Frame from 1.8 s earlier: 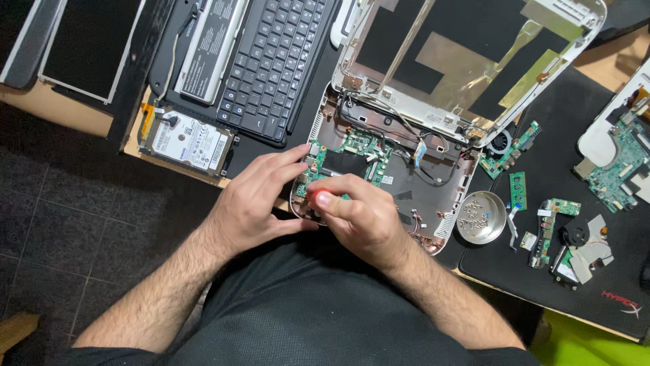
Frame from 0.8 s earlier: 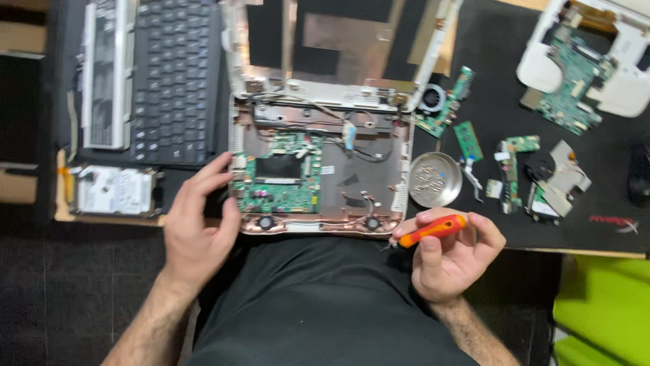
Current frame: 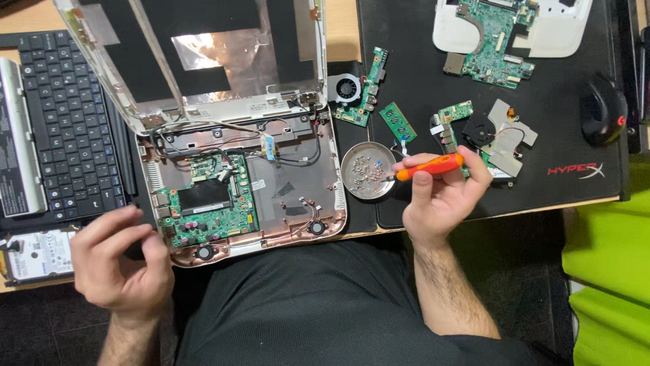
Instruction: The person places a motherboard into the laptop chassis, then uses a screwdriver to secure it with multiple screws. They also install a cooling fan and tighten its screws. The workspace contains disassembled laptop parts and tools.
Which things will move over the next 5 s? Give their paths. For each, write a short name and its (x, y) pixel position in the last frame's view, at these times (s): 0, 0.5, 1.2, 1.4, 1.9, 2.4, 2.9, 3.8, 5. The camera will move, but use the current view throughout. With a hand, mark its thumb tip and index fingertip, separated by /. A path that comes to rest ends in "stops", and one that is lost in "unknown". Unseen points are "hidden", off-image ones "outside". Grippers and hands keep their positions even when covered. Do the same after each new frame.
orange-handled screwdriver: (428, 168) (424, 161) (440, 164) (429, 171) (404, 179) (409, 165) (408, 165) (431, 165) (330, 196)
left hand: (142, 227)/(145, 226) (182, 227)/(182, 232) (184, 230)/(182, 237) (185, 231)/(183, 238) (187, 228)/(187, 237) (189, 228)/(188, 235) (188, 227)/(189, 236) (193, 233)/(190, 238) (270, 218)/(269, 218)
right hand: (424, 172)/(456, 155) (421, 163)/(446, 145) (439, 166)/(465, 146) (425, 172)/(452, 153) (397, 182)/(421, 166) (398, 166)/(425, 151) (398, 164)/(426, 150) (430, 168)/(456, 144) (334, 205)/(360, 166)

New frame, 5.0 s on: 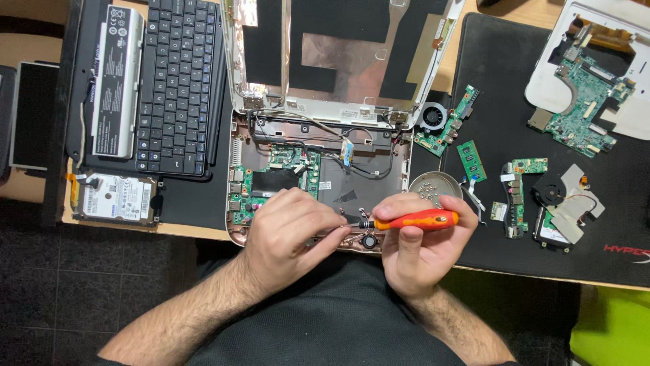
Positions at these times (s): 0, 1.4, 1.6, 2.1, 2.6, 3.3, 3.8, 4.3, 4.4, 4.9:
orange-handled screwdriver: (411, 221) (412, 224) (409, 220) (386, 218) (336, 177) (297, 140) (294, 140) (287, 145) (281, 151) (251, 154)
left hand: (348, 226)/(346, 225) (323, 239)/(312, 231) (311, 252)/(288, 246) (300, 259)/(283, 261) (273, 218)/(261, 203) (275, 196)/(262, 175) stops
right hand: (414, 231)/(448, 200) (414, 236)/(445, 209) (409, 228)/(436, 206) (389, 223)/(414, 197) (339, 184)/(349, 144) (292, 153)/(306, 109) (290, 152)/(303, 110) (282, 157)/(290, 118) (278, 162)/(285, 122) (251, 159)/(238, 141)

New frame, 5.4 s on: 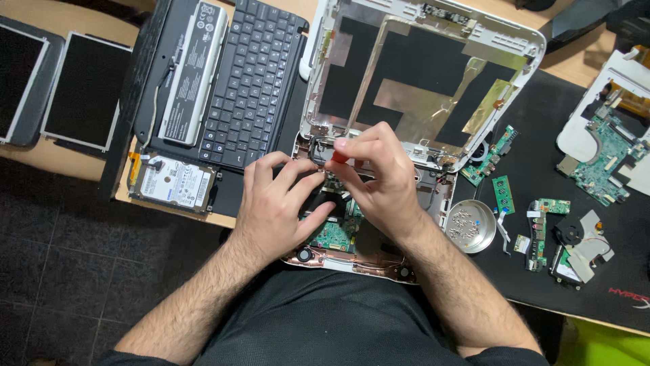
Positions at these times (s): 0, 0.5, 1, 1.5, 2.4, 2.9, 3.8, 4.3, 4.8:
right hand: (330, 161)/(335, 143) (330, 164)/(336, 140) (331, 165)/(331, 154) (330, 164)/(337, 146) (331, 167)/(341, 156) (332, 163)/(333, 152) (331, 168)/(336, 146) (333, 163)/(328, 146) (330, 166)/(329, 143)

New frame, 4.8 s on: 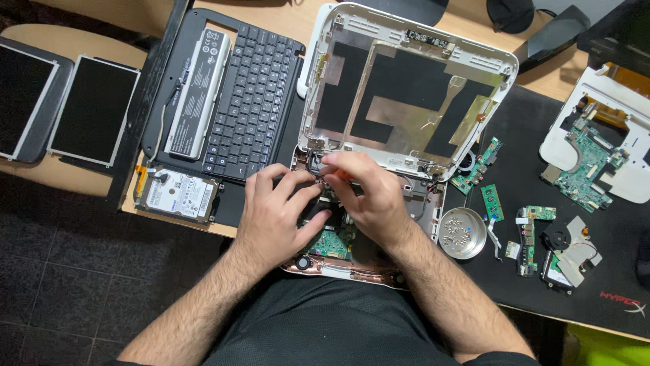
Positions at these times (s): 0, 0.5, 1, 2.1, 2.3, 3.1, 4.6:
orange-handled screwdriver: (338, 173) (337, 168) (337, 169) (326, 172) (332, 174) (383, 171) (493, 176)
left hand: (326, 210)/(319, 189) (327, 209)/(319, 189) (326, 210)/(319, 188) (329, 209)/(319, 189) (329, 209)/(319, 189) (326, 205)/(318, 192) (340, 214)/(336, 197)
right hand: (326, 176)/(325, 155) (325, 171)/(323, 145) (330, 176)/(326, 141) (322, 174)/(313, 153) (328, 170)/(324, 149) (367, 181)/(391, 132) (469, 191)/(492, 159)

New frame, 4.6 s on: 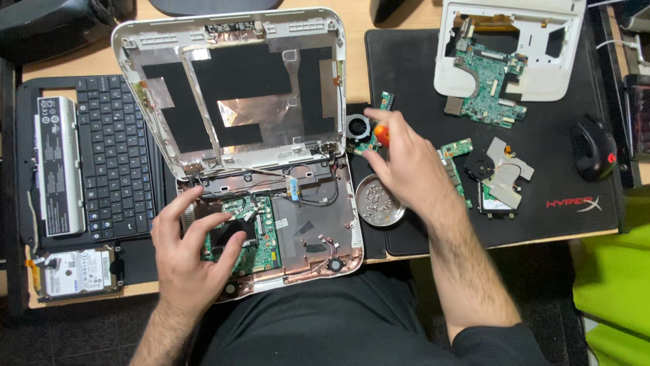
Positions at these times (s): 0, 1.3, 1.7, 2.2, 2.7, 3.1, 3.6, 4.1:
orange-handled screwdriver: (381, 133) (307, 254) (299, 232) (278, 227) (244, 214) (224, 211) stops
small silver cooling fan: (356, 127) (286, 255) (261, 248) (245, 250) (224, 228) (206, 215) stops
left hand: (239, 230)/(224, 216) (277, 273)/(268, 248) (255, 268)/(236, 251) (236, 267)/(218, 248) (205, 247)/(170, 229) (194, 235)/(180, 236) stops
right hand: (366, 156)/(373, 117) (302, 266)/(307, 251) (277, 259)/(285, 233) (255, 256)/(272, 234) (237, 237)/(236, 219) (221, 228)/(213, 207) (218, 224)/(207, 208) (221, 225)/(215, 214)

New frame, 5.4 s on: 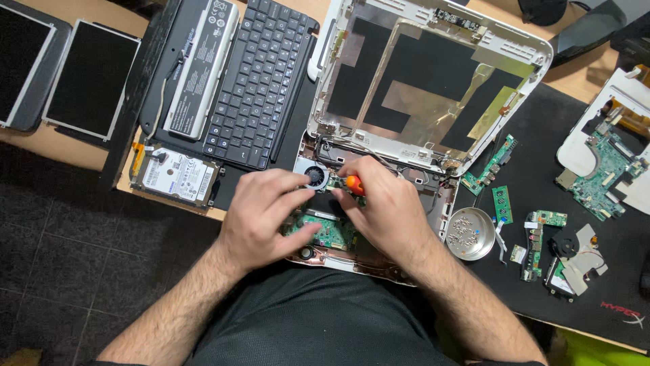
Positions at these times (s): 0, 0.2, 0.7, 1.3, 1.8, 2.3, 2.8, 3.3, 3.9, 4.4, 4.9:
orange-handled screwdriver: (352, 183) (361, 186) (374, 200) (501, 272) (504, 266) (509, 271) (558, 277) (533, 266) (531, 265) (548, 271) (546, 267)
small silver cooling fan: (313, 176) (311, 171) (312, 171) (320, 177) (328, 176) (334, 177) stops
round metal dish of screws: (469, 234) (469, 234) (469, 234) (469, 234) (477, 243) (485, 248) stops
left hand: (320, 221)/(312, 194) (340, 248)/(325, 188) (346, 238)/(324, 184) (315, 202)/(315, 179) (294, 203)/(323, 183) (302, 203)/(331, 189) (314, 195)/(332, 193) (320, 195)/(335, 193) (320, 197)/(334, 198) stops
right hand: (340, 192)/(345, 180) (349, 192)/(354, 182) (362, 207)/(368, 196) (457, 270)/(497, 280) (461, 268)/(500, 270) (467, 271)/(507, 274) (559, 270)/(540, 265) (524, 248)/(524, 254) (521, 245)/(521, 254) (541, 254)/(535, 261) (541, 252)/(533, 257)

